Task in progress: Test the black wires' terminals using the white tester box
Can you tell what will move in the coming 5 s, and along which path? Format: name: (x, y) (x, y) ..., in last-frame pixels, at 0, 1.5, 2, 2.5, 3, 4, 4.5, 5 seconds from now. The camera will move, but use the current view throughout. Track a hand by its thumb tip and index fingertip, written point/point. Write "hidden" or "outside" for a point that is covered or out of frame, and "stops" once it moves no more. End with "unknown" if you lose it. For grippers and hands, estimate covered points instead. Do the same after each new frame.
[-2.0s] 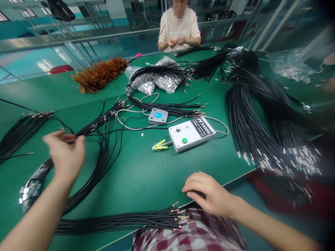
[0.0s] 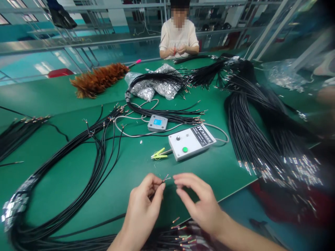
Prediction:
black wire with stripped ends: (105, 223) (110, 232) (97, 238) (79, 237) (84, 232) (82, 237) (113, 211) (93, 176)
left hand: (165, 184)/(163, 191) (159, 179)/(158, 182) (155, 175)/(156, 180) (149, 159)/(147, 162) (149, 157)/(149, 160) (149, 159)/(148, 162) (122, 151)/(119, 153) (100, 141)/(95, 137)
right hand: (179, 191)/(173, 186) (168, 178)/(167, 180) (161, 176)/(165, 178) (163, 153)/(165, 156) (164, 154)/(165, 156) (190, 160)/(187, 161) (191, 173)/(186, 171) (192, 190)/(186, 190)

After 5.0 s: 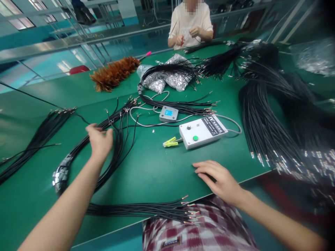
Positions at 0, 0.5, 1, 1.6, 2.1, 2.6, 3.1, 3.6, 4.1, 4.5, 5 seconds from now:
black wire with stripped ends: hidden (105, 206) (121, 199) (122, 199) (122, 199) (124, 198) (127, 198) (125, 199) (127, 201) (128, 201) (114, 202)
left hand: (118, 128)/(114, 124) (151, 201)/(153, 207) (175, 169)/(176, 170) (170, 164)/(167, 170) (170, 165)/(167, 169) (170, 164)/(167, 169) (169, 163)/(166, 168) (170, 163)/(167, 156) (166, 160)/(164, 164) (165, 161)/(167, 165) (158, 150)/(157, 154)
right hand: (201, 174)/(195, 174) (197, 173)/(193, 173) (184, 162)/(182, 161) (178, 178)/(172, 162) (170, 160)/(171, 160) (176, 168)/(169, 157) (175, 164)/(173, 158) (163, 161)/(164, 165) (171, 160)/(170, 164) (167, 163)/(170, 164) (174, 144)/(175, 144)

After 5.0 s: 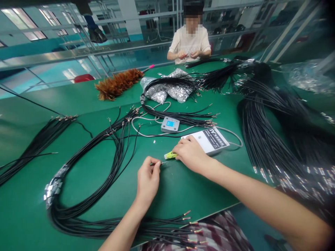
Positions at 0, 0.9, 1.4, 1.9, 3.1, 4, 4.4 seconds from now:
black wire with stripped ends: (113, 220) (116, 212) (117, 213) (118, 213) (110, 210) (117, 159) hidden
left hand: (160, 162)/(159, 166) (163, 155)/(163, 159) (163, 156)/(163, 159) (162, 156)/(162, 160) (156, 157)/(157, 161) (120, 143)/(114, 140) (181, 193)/(184, 198)
right hand: (176, 155)/(177, 156) (175, 152)/(177, 155) (177, 151)/(176, 154) (177, 151)/(176, 153) (203, 159)/(201, 160) (192, 208)/(190, 202) (191, 190)/(190, 190)

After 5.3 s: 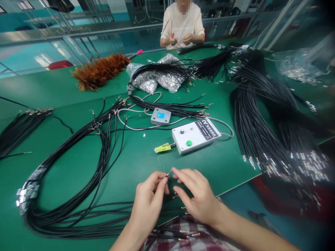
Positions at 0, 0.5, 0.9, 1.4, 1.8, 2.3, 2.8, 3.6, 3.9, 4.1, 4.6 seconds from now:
black wire with stripped ends: (113, 204) (113, 203) (113, 203) (112, 203) (114, 203) (113, 204) (97, 206) (99, 203) (103, 202) (102, 202) (97, 206)
left hand: (168, 179)/(170, 183) (165, 176)/(167, 179) (166, 177)/(166, 180) (166, 175)/(163, 173) (166, 169)/(164, 171) (163, 169)/(164, 175) (153, 155)/(150, 161) (155, 149)/(152, 153) stops
right hand: (178, 187)/(172, 170) (176, 191)/(169, 173) (176, 178)/(172, 167) (162, 172)/(163, 174) (166, 171)/(168, 175) (167, 171)/(170, 172) (168, 146)/(169, 148) (167, 145)/(168, 148) (168, 144)/(169, 148) (169, 144)/(168, 147) (192, 145)/(188, 143)

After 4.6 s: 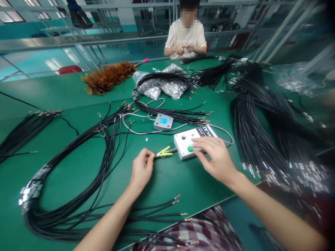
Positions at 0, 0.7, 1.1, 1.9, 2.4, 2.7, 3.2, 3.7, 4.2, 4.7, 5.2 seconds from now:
black wire with stripped ends: (99, 207) (93, 214) (96, 214) (98, 210) (92, 211) (95, 186) hidden hidden hidden hidden hidden
black wire with stripped ends: hidden hidden hidden hidden hidden hidden (113, 216) (107, 213) stops
left hand: (154, 154)/(153, 159) (155, 164)/(150, 169) (162, 172)/(156, 179) (153, 184)/(153, 186) (140, 162)/(140, 163) (97, 131)/(98, 131) (162, 209)/(171, 209) (164, 188)/(165, 189) (163, 178)/(162, 181) (161, 177)/(160, 180) (162, 179)/(161, 183)
right hand: (193, 150)/(189, 148) (183, 164)/(179, 161) (170, 171)/(171, 174) (178, 169)/(178, 173) (179, 178)/(179, 181) (182, 179)/(181, 183) (182, 179)/(181, 182) (178, 178)/(176, 181) (171, 175)/(164, 168) (172, 188)/(164, 174) (165, 172)/(163, 172)

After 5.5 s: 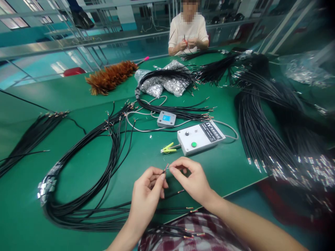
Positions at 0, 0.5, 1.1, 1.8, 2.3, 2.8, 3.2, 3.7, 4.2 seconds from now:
black wire with stripped ends: (116, 206) (117, 207) (116, 206) (112, 208) (110, 209) (121, 204) (122, 204) (121, 201) (114, 202)
left hand: (167, 174)/(165, 178) (167, 175)/(166, 180) (164, 173)/(163, 176) (163, 175)/(159, 178) (160, 175)/(157, 180) (172, 168)/(170, 166) (167, 169)/(164, 173) (166, 168)/(168, 173) (158, 153)/(157, 157)
right hand: (171, 168)/(169, 170) (175, 174)/(169, 165) (175, 189)/(167, 175) (160, 171)/(161, 174) (153, 169)/(154, 172) (169, 171)/(167, 174) (175, 167)/(174, 170) (167, 168)/(174, 171) (172, 148)/(172, 148)

